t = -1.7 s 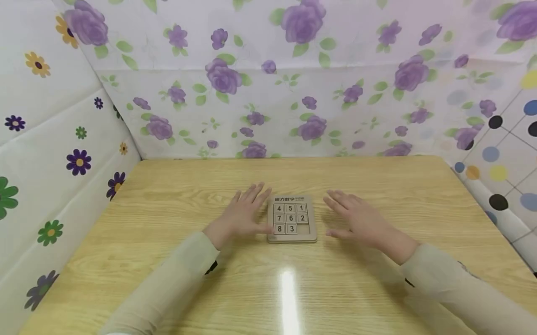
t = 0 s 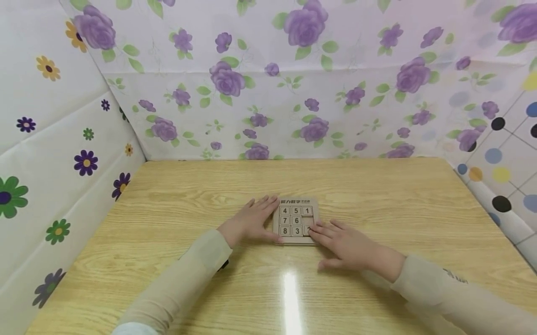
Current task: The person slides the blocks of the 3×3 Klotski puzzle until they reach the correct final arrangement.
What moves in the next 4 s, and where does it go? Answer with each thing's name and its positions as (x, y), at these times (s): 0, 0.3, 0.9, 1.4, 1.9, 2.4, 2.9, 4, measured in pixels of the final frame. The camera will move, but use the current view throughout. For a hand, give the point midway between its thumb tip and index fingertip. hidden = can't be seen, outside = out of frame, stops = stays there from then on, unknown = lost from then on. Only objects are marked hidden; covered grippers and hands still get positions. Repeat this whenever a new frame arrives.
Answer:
right hand: (309, 246) (309, 243) (301, 223) (303, 231) (302, 229) (293, 224) (303, 223) (288, 222)

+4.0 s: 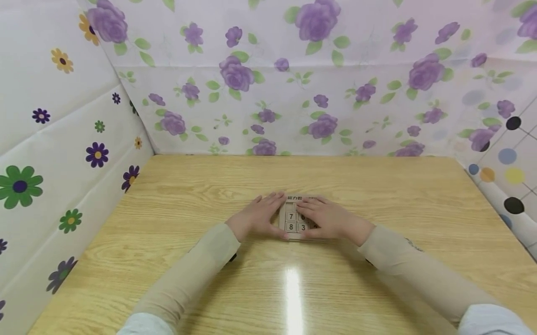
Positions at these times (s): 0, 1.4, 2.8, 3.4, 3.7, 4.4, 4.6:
wooden number tile 3: (303, 227) (303, 227) (303, 227) (303, 227) (294, 227) stops
right hand: (294, 219) (290, 218) (293, 229) (303, 240) (295, 240) (306, 239) (314, 240)

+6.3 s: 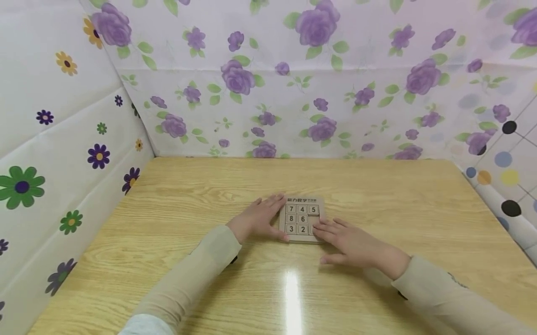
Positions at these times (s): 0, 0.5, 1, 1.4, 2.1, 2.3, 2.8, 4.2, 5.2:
wooden number tile 4: (302, 209) (302, 209) (302, 209) (302, 209) (302, 209) (306, 210) (313, 210) hidden hidden
wooden number tile 5: (313, 209) (312, 210) (313, 217) stops
right hand: (312, 241) (309, 222) (310, 229) (310, 231) (296, 220) (299, 221) (308, 220) (299, 220) (291, 217)

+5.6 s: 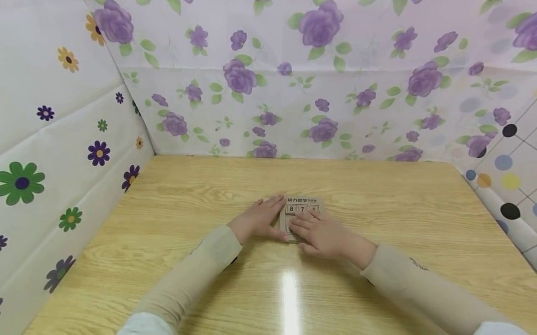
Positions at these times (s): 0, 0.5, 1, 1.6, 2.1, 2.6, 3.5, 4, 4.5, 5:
wooden number tile 1: (315, 230) (315, 230) (315, 230) (315, 230) (315, 230) (315, 230) (304, 229) stops
wooden number tile 5: (314, 219) (314, 219) (314, 219) (314, 219) (314, 219) (314, 219) (314, 219) (314, 222) (315, 230) (315, 230)
right hand: (290, 232) (292, 232) (295, 232) (301, 237) (296, 236) (318, 235) (309, 233) (314, 233) (316, 238) (313, 217)

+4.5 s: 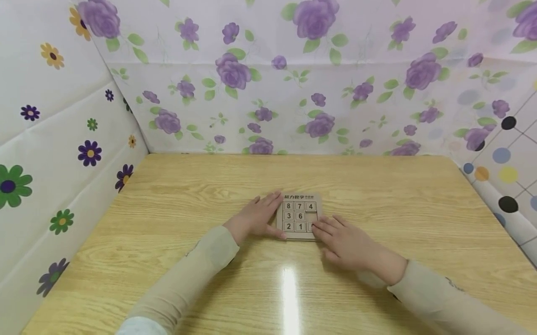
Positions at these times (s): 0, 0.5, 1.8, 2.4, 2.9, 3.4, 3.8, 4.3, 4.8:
wooden number tile 8: (289, 206) (289, 206) (289, 206) (289, 206) (289, 206) (288, 207) (299, 207) stops
right hand: (313, 235) (310, 214) (299, 215) (306, 215) (299, 213) (288, 213) (298, 213) (293, 219) (289, 215)

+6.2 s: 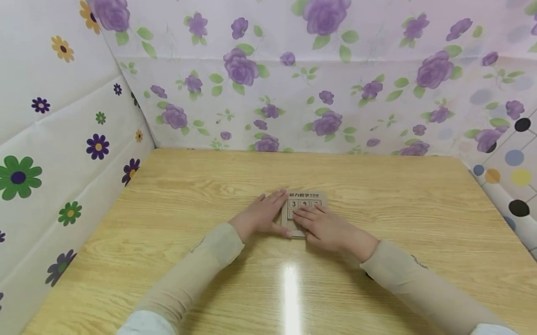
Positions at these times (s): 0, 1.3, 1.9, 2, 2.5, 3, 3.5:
wooden number tile 5: hidden hidden (317, 225) (317, 225) (306, 224) stops
right hand: (296, 222) (300, 231) (321, 230) (321, 231) (308, 231) (317, 224) (319, 233)

